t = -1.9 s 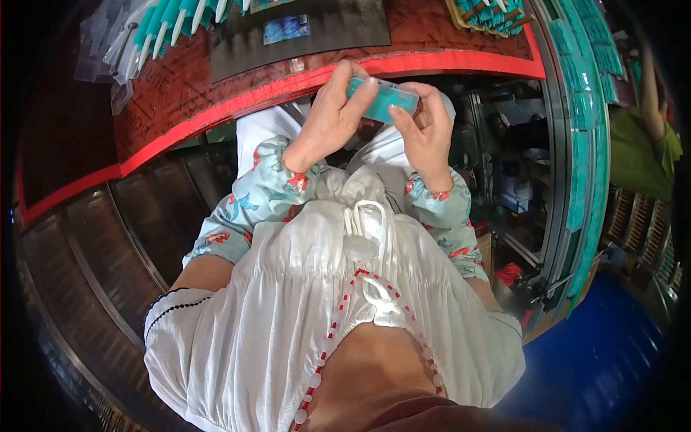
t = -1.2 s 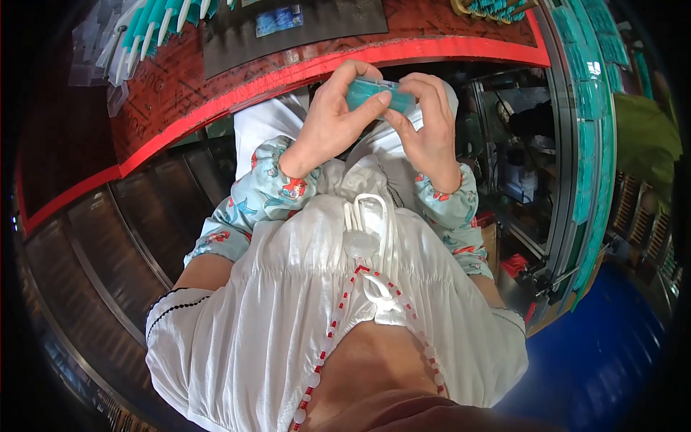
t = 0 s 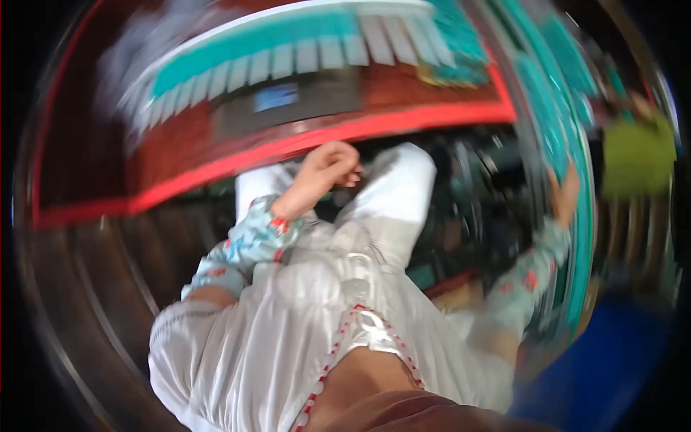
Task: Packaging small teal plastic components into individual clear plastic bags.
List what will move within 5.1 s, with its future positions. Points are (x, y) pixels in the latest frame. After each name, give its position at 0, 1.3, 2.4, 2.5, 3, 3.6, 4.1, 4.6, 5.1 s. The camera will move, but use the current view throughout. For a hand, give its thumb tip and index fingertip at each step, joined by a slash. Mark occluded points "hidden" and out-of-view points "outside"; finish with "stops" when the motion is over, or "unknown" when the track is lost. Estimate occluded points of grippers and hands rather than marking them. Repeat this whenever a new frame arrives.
clear hinged plastic case: hidden (326, 164) (346, 127) (348, 128) (332, 119) (322, 127) (360, 144) (371, 151) (369, 168)
bunch of teal picks: hidden (366, 25) (369, 139) (364, 140) (338, 134) (328, 142) hidden hidden hidden
bunch of teal picks: hidden hidden hidden hidden (349, 28) (361, 46) (354, 159) hidden hidden
left hand: (351, 158)/(354, 159) (293, 152)/(332, 161) (319, 103)/(360, 108) (321, 104)/(361, 109) (316, 102)/(350, 106) (301, 109)/(336, 113) (329, 114)/(378, 128) (371, 162)/(361, 127) (364, 157)/(364, 149)
right hand: (552, 170)/(571, 161) (326, 151)/(322, 133) (364, 155)/(378, 118) (361, 156)/(370, 115) (372, 31)/(368, 29) (358, 49)/(367, 32) (371, 141)/(393, 110) (384, 163)/(388, 148) (382, 163)/(385, 154)

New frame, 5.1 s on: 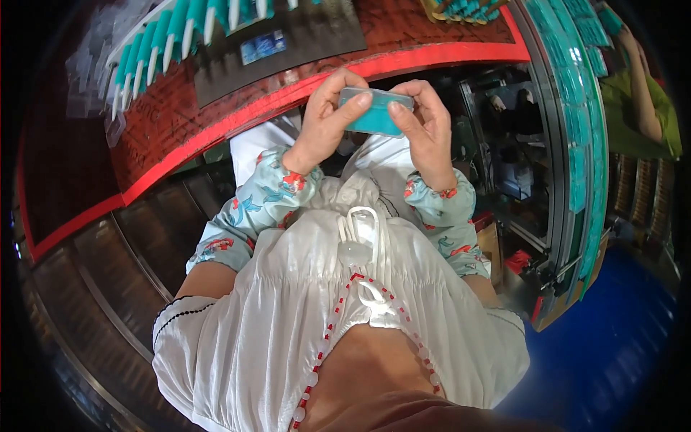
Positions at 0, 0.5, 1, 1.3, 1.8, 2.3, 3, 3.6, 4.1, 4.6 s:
clear hinged plastic case: (376, 112) (401, 122) (566, 156) (585, 152) hidden hidden hidden hidden hidden hidden
clear hinged plastic case: hidden hidden hidden hidden hidden hidden (118, 128) (277, 107) (277, 102) (323, 81)
bunch of teal picks: hidden hidden hidden hidden hidden hidden hidden outside outside (343, 86)
left hand: (368, 101)/(368, 92) (401, 117)/(394, 107) (409, 110)/(414, 110) (387, 118)/(390, 120) (218, 119)/(223, 117) (135, 77)/(114, 76) (141, 128)/(134, 110) (238, 107)/(294, 97) (249, 100)/(301, 85) (292, 62)/(335, 57)
right hand: (391, 106)/(393, 96) (415, 117)/(412, 105) (553, 152)/(578, 147) (566, 149)/(589, 145) (582, 160)/(589, 170) (376, 99)/(380, 80) (219, 140)/(214, 127) (333, 30)/(340, 10) outside (340, 102)/(356, 60)

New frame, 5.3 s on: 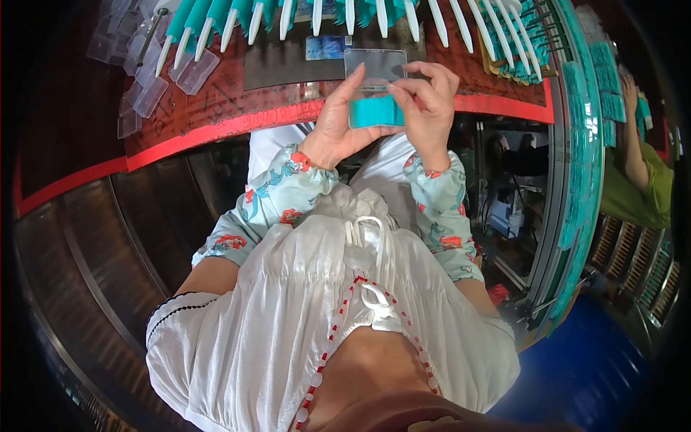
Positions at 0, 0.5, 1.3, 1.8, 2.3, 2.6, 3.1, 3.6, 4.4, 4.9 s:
clear hinged plastic case: (377, 93) (368, 89) (384, 104) (405, 136) (393, 134) (401, 148) (402, 159) (434, 165) (577, 243) hidden
clear hinged plastic case: (194, 70) (194, 70) (194, 70) (194, 70) (194, 70) (194, 70) (194, 70) (194, 70) (194, 70) (217, 68)
bunch of teal picks: (377, 111) (367, 105) (374, 125) hidden hidden hidden hidden hidden hidden hidden
bunch of teal picks: hidden outside (413, 113) (399, 135) hidden hidden hidden hidden hidden hidden
left hand: (356, 64)/(394, 81) (342, 63)/(378, 76) (360, 75)/(398, 93) (366, 85)/(416, 106) (400, 147)/(387, 129) (409, 146)/(401, 127) (398, 160)/(396, 139) (428, 129)/(436, 137) (285, 80)/(282, 72) (225, 87)/(203, 82)
right hand: (395, 89)/(398, 83) (379, 101)/(388, 67) (400, 132)/(407, 98) (422, 136)/(437, 111) (411, 142)/(417, 123) (409, 150)/(416, 133) (410, 164)/(427, 147) (417, 187)/(452, 138) (565, 231)/(586, 234) (392, 158)/(396, 142)

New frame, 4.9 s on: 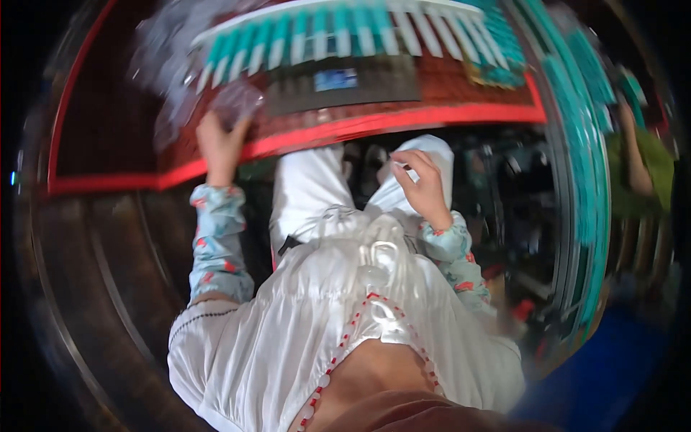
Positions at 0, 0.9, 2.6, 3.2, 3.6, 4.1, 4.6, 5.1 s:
clear hinged plastic case: (238, 103) (326, 130) (347, 119) (375, 136) (385, 149) (385, 145) (392, 163) (435, 146)
bunch of teal picks: hidden (380, 27) (349, 130) hidden hidden hidden hidden hidden
bunch of teal picks: hidden hidden (382, 34) (373, 145) hidden hidden hidden hidden
left hand: (246, 118)/(226, 114) (300, 121)/(342, 113) (324, 96)/(363, 105) (344, 105)/(388, 116) (345, 108)/(398, 123) (384, 134)/(379, 132) (391, 144)/(392, 148) (434, 135)/(438, 129)
right hand: (394, 168)/(395, 153) (380, 44)/(388, 21) (375, 48)/(386, 29) (369, 151)/(368, 116) (393, 162)/(388, 136) (397, 151)/(402, 134) (401, 151)/(403, 147) (442, 157)/(451, 142)

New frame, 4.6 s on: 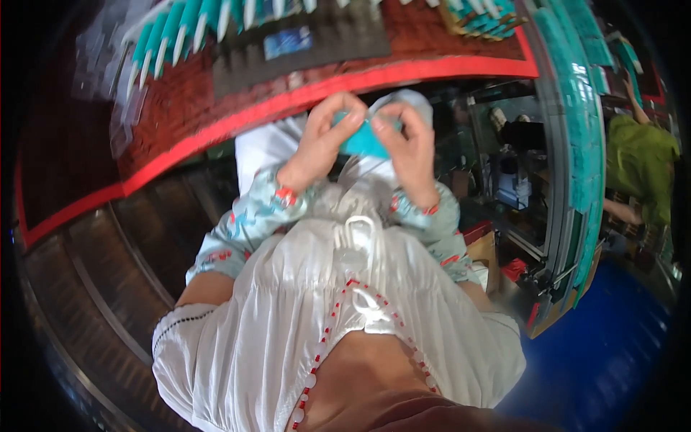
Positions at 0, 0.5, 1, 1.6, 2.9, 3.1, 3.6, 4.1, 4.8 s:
clear hinged plastic case: (365, 136) (416, 115) (407, 132) (555, 38) hidden hidden hidden hidden hidden
clear hinged plastic case: hidden hidden hidden hidden (229, 121) (261, 99) (282, 95) (306, 87) (290, 88)
bunch of teal picks: hidden hidden hidden hidden outside outside outside (313, 102) (299, 105)
left hand: (361, 115)/(363, 118) (413, 104)/(418, 95) (414, 126)/(411, 111) (374, 121)/(382, 119) (209, 115)/(240, 96) (237, 103)/(282, 84) (255, 86)/(302, 78) (279, 73)/(314, 64) (261, 75)/(300, 72)
right hand: (374, 122)/(377, 116) (424, 127)/(434, 108) (421, 135)/(428, 110) (550, 40)/(572, 39) (258, 136)/(239, 105) (334, 26)/(341, 2) (310, 5)/outside (307, 120)/(313, 69) outside

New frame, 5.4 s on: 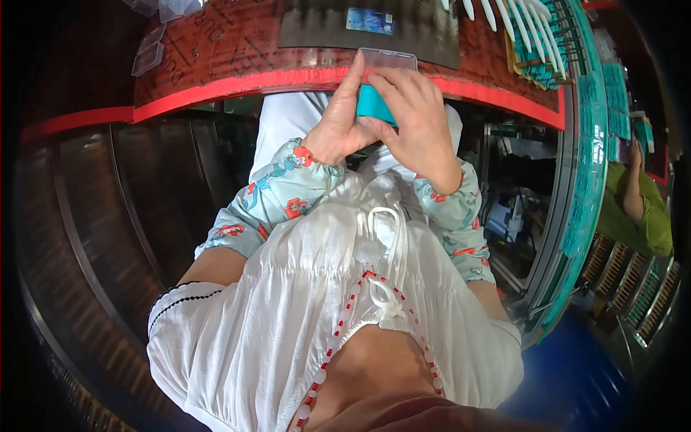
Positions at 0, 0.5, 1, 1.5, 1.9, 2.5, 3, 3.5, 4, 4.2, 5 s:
clear hinged plastic case: (384, 92) (399, 101) (406, 113) (405, 111) (402, 114) (393, 129) (456, 136) (597, 125) (608, 98) (572, 121) (602, 126)
bunch of teal picks: (376, 104) (394, 115) hidden hidden hidden hidden hidden hidden hidden hidden hidden
left hand: (357, 56)/(398, 72) (360, 57)/(409, 80) (397, 123)/(391, 104) (402, 110)/(403, 92) (399, 115)/(399, 97) (396, 128)/(391, 114) (446, 103)/(455, 115) (394, 107)/(398, 109) (398, 110)/(403, 104) (522, 133)/(539, 102) (486, 147)/(502, 108)
right hand: (374, 118)/(378, 78) (419, 92)/(430, 70) (424, 117)/(422, 104) (410, 125)/(430, 104) (410, 128)/(426, 108) (409, 135)/(416, 116) (451, 153)/(476, 117) (593, 119)/(607, 122) (600, 96)/(617, 101) (562, 125)/(588, 125) (597, 121)/(614, 128)

